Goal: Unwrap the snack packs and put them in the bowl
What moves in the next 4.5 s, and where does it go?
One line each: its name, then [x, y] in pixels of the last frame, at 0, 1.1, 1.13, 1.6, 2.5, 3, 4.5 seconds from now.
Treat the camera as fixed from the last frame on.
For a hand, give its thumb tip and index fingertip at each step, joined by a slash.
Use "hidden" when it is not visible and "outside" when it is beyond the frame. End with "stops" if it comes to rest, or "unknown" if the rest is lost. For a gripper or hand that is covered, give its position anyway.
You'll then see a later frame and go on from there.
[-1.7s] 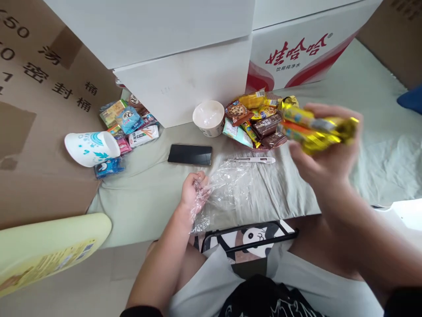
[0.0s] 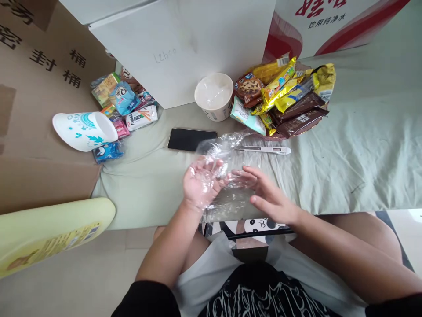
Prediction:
clear plastic wrap sheet: [228, 174] [240, 173] [240, 173] [226, 173] [236, 177] [230, 178] [236, 204]
left hand: [198, 159]/[201, 162] [231, 189]/[230, 181] [227, 184]/[227, 180] [185, 156]/[186, 163] [210, 169]/[211, 165] [178, 169]/[191, 171] [228, 182]/[237, 185]
right hand: [248, 198]/[240, 173] [245, 183]/[234, 175] [245, 183]/[234, 175] [262, 165]/[255, 157] [271, 173]/[263, 165] [282, 159]/[277, 149] [249, 204]/[238, 191]

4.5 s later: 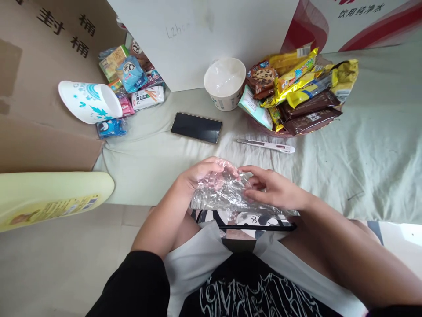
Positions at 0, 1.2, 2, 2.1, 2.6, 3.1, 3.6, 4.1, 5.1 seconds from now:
clear plastic wrap sheet: [231, 194] [248, 161] [249, 165] [246, 168] [238, 177] [242, 174] [240, 173] [244, 167] [240, 172]
left hand: [225, 171]/[234, 176] [240, 164]/[239, 178] [234, 170]/[233, 178] [233, 172]/[235, 173] [227, 165]/[235, 163] [237, 162]/[234, 151] [237, 158]/[223, 157] [232, 154]/[220, 157] [221, 158]/[227, 167]
right hand: [243, 196]/[234, 182] [261, 162]/[270, 156] [260, 165]/[250, 157] [256, 169]/[245, 167] [249, 175]/[252, 169] [259, 169]/[256, 151] [247, 170]/[252, 165] [254, 165]/[261, 176] [264, 160]/[256, 167]

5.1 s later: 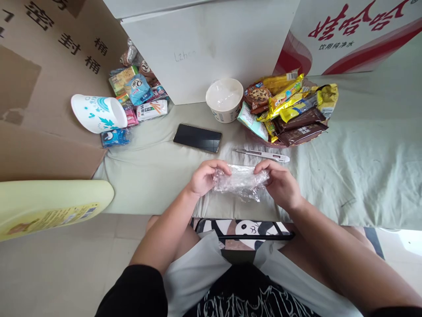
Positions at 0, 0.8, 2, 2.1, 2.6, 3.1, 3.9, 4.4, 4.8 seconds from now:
bunch of yellow snack bars: [289, 100] [289, 100] [299, 97] [303, 96] [421, 116] outside outside hidden hidden
white paper bowl with dark print: [225, 100] [225, 100] [230, 90] [230, 88] [303, 76] outside outside outside hidden
brown bowl of snacks: [289, 114] [289, 114] [291, 112] [295, 110] [398, 133] outside outside outside outside
left hand: [223, 167]/[228, 175] [244, 188]/[241, 189] [227, 112]/[224, 111] [226, 120]/[225, 112] [285, 99]/[283, 98] outside [341, 102]/[341, 92] [340, 104]/[341, 95] [341, 110]/[343, 114]
right hand: [262, 169]/[255, 175] [247, 192]/[238, 189] [303, 131]/[305, 125] [300, 132]/[297, 130] [382, 169]/[376, 160] outside outside unknown

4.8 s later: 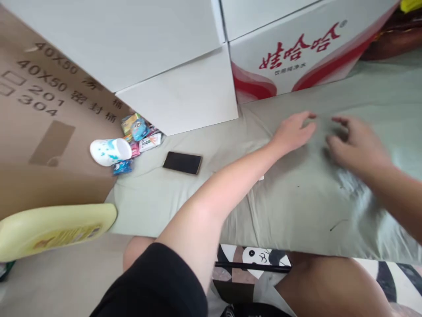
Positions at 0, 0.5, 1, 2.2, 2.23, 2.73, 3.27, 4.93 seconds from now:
black smartphone: [183, 163] [175, 164] [174, 162] [186, 162] [187, 163] [184, 162] [178, 164] [180, 166]
left hand: [308, 124]/[313, 126] [168, 174]/[161, 187] [132, 183]/[128, 196] [115, 178]/[112, 191] [115, 178]/[113, 191] [122, 176]/[118, 187] [120, 177]/[119, 187] [93, 187]/[105, 196]
right hand: [327, 135]/[330, 118] [182, 173]/[181, 158] [170, 173]/[171, 155] [187, 176]/[191, 155] [188, 176]/[192, 155] [184, 175]/[189, 154] [179, 175]/[181, 154] unknown

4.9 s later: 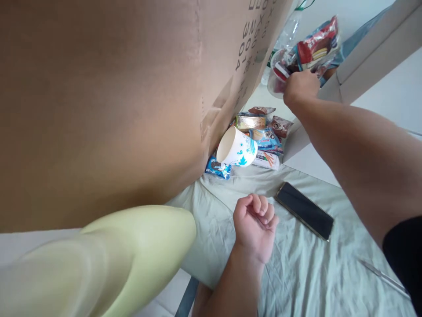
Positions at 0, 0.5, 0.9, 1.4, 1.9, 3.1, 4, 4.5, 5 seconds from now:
white utility knife: [389, 281] [389, 281] [389, 281] [389, 281] [389, 281] [372, 264] outside outside outside
white paper cup with blue pattern: [237, 147] [240, 161] [248, 188] [218, 204] [252, 202] [412, 229] stops
clear plastic bowl: hidden [297, 152] [342, 226] [298, 215] outside outside stops
red snack pack in plastic wrap: hidden hidden hidden hidden [344, 284] [301, 234] outside [407, 279] [408, 285]
pink snack pack: hidden [330, 126] [347, 190] [330, 184] [315, 178] stops
dark snack pack in plastic wrap: hidden [300, 132] [313, 194] [300, 185] [287, 175] stops
left hand: [256, 197]/[253, 215] [247, 179]/[238, 162] [261, 219]/[256, 216] [224, 250]/[224, 245] [280, 271]/[259, 236] [303, 251]/[308, 229] outside [407, 296]/[388, 255] outside/[407, 302]

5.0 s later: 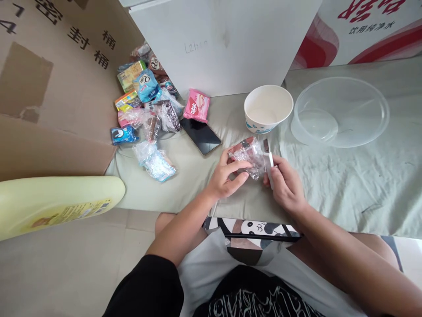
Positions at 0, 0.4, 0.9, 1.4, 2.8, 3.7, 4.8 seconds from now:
white utility knife: [269, 164] [268, 167] [254, 163] [267, 161] [287, 155] stops
red snack pack in plastic wrap: [247, 157] [247, 156] [245, 154] [222, 144] [245, 178] [255, 166] [259, 167]
left hand: [247, 172]/[250, 167] [244, 167]/[235, 146] [243, 167]/[238, 152] [216, 148]/[210, 141] [236, 161]/[231, 170] [236, 159]/[230, 167] [236, 162]/[233, 170]
right hand: [270, 166]/[261, 160] [261, 172]/[261, 165] [259, 171]/[259, 181] [270, 164]/[266, 174] [259, 182]/[256, 171] [271, 166]/[265, 162] [281, 167]/[276, 169]

